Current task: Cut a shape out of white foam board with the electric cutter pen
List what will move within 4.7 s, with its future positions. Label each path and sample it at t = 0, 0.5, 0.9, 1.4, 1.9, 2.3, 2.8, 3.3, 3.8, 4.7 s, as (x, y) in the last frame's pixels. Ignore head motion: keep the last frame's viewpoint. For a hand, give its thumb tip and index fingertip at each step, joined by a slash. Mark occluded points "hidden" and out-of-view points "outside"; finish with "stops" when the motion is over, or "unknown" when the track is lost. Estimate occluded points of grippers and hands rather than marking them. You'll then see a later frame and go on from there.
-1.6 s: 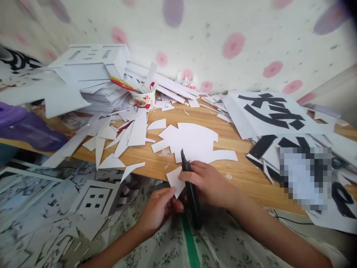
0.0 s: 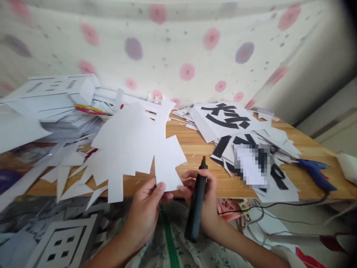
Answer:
large white foam board cutout: (133, 143) (114, 157) (140, 164) (139, 161) (140, 160) (140, 160) (140, 160) (140, 160) (140, 160) hidden
black cutter pen: (197, 201) (201, 194) (204, 178) (199, 162) (197, 166) (194, 166) (195, 175) (204, 186) (210, 197) (193, 168)
left hand: (168, 182)/(170, 181) (161, 186)/(164, 190) (170, 228)/(179, 216) (169, 186)/(174, 167) (169, 187)/(174, 168) (169, 188)/(174, 167) (170, 181)/(173, 166) stops
right hand: (182, 188)/(198, 175) (178, 184)/(190, 170) (195, 168)/(200, 159) (182, 156)/(182, 151) (180, 161)/(178, 156) (178, 161)/(177, 156) (180, 169)/(177, 162) (186, 178)/(182, 170) (191, 186)/(186, 176) (197, 176)/(194, 174)

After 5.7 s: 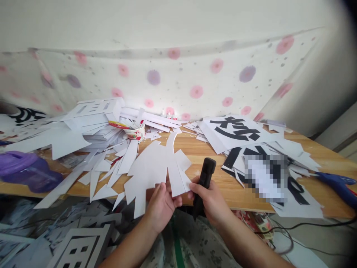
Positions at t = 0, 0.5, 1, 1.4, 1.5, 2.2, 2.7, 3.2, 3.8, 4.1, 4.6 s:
large white foam board cutout: (153, 167) (150, 154) (145, 158) (123, 161) (114, 162) (30, 169) (63, 173) (92, 166) (101, 164) (98, 163) (99, 166)
black cutter pen: (204, 186) (199, 189) (192, 195) (185, 195) (182, 197) (164, 214) (184, 145) (208, 175) (213, 199) (211, 199) (201, 205)
small triangular foam scrap: hidden (183, 184) (179, 189) (171, 189) (168, 189) (151, 205) (163, 135) hidden hidden hidden hidden
left hand: (167, 180)/(178, 181) (168, 169)/(167, 166) unknown
right hand: (189, 182)/(191, 187) (185, 194)/(190, 199) (182, 198)/(189, 205) (174, 199)/(179, 206) (169, 200)/(175, 208) (155, 214)/(164, 219) (174, 146)/(178, 147) (199, 178)/(192, 162) (178, 196)/(178, 188) (177, 194)/(176, 184) (174, 199)/(174, 186)

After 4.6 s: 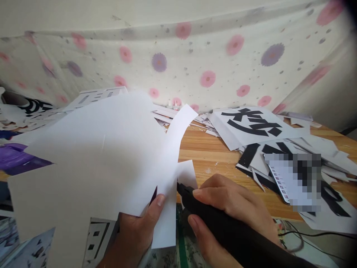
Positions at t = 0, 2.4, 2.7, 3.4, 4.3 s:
large white foam board cutout: (98, 164) hidden (84, 171) (82, 169) (104, 166)
black cutter pen: (234, 234) (188, 218) (193, 215) (185, 226) (182, 231)
right hand: (191, 215)/(192, 201) (181, 213)/(181, 211) (182, 213)/(184, 202) (174, 225)/(178, 212) (175, 230)/(175, 215)

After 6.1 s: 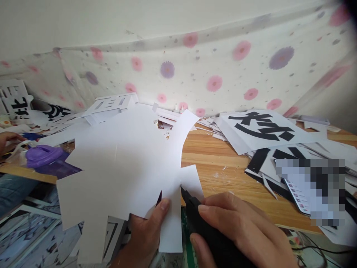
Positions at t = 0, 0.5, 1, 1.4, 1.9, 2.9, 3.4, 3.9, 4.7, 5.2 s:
large white foam board cutout: (123, 165) (120, 164) (118, 163) (141, 156) (174, 146) (184, 146) (200, 140) (200, 139) (200, 160) (199, 159)
black cutter pen: (209, 234) (206, 232) (215, 231) (278, 193) (233, 174) (233, 180) (236, 178) (233, 178) (290, 176) (245, 195)
right hand: (199, 225)/(200, 217) (195, 222)/(196, 214) (192, 212)/(190, 208) (220, 189)/(224, 189) (210, 182)/(213, 186) (208, 187)/(210, 187) (210, 177)/(214, 180) (208, 176)/(211, 179) (260, 167)/(250, 170) (216, 194)/(218, 185)

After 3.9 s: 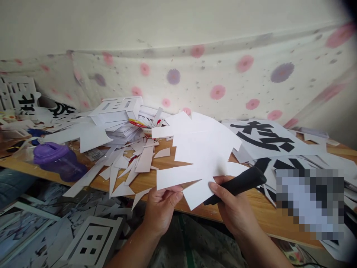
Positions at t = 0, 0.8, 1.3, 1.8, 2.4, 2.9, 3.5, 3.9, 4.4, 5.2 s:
large white foam board cutout: (203, 145) (201, 166) stops
black cutter pen: (237, 185) (291, 186) (247, 203) (206, 176) (186, 169) (188, 170) (184, 167) (181, 163) (206, 164) (263, 184)
left hand: (181, 193)/(179, 191) (187, 188)/(184, 194) (189, 205)/(194, 198) (192, 211)/(193, 198) (191, 209)/(191, 199) (191, 211)/(201, 203) (195, 218)/(206, 207) (192, 222)/(205, 208) (189, 209)/(191, 204) (164, 227)/(170, 237)
right hand: (211, 181)/(215, 185) (262, 176)/(252, 178) (219, 200)/(221, 192) (202, 193)/(199, 180) (189, 185)/(182, 171) (189, 187)/(182, 170) (185, 180)/(180, 169) (183, 178)/(179, 170) (200, 170)/(198, 159) (253, 184)/(250, 179)

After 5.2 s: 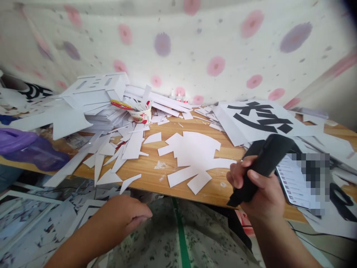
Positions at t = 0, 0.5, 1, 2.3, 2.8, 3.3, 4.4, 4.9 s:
large white foam board cutout: (196, 151) (196, 151) (196, 151) (200, 162) (200, 159) (201, 159) (199, 161) (196, 163)
black cutter pen: (259, 170) (279, 172) (284, 174) hidden hidden (346, 202) (263, 169) (263, 172)
right hand: (247, 170)/(245, 165) (251, 173)/(260, 169) (263, 170)/(265, 169) unknown

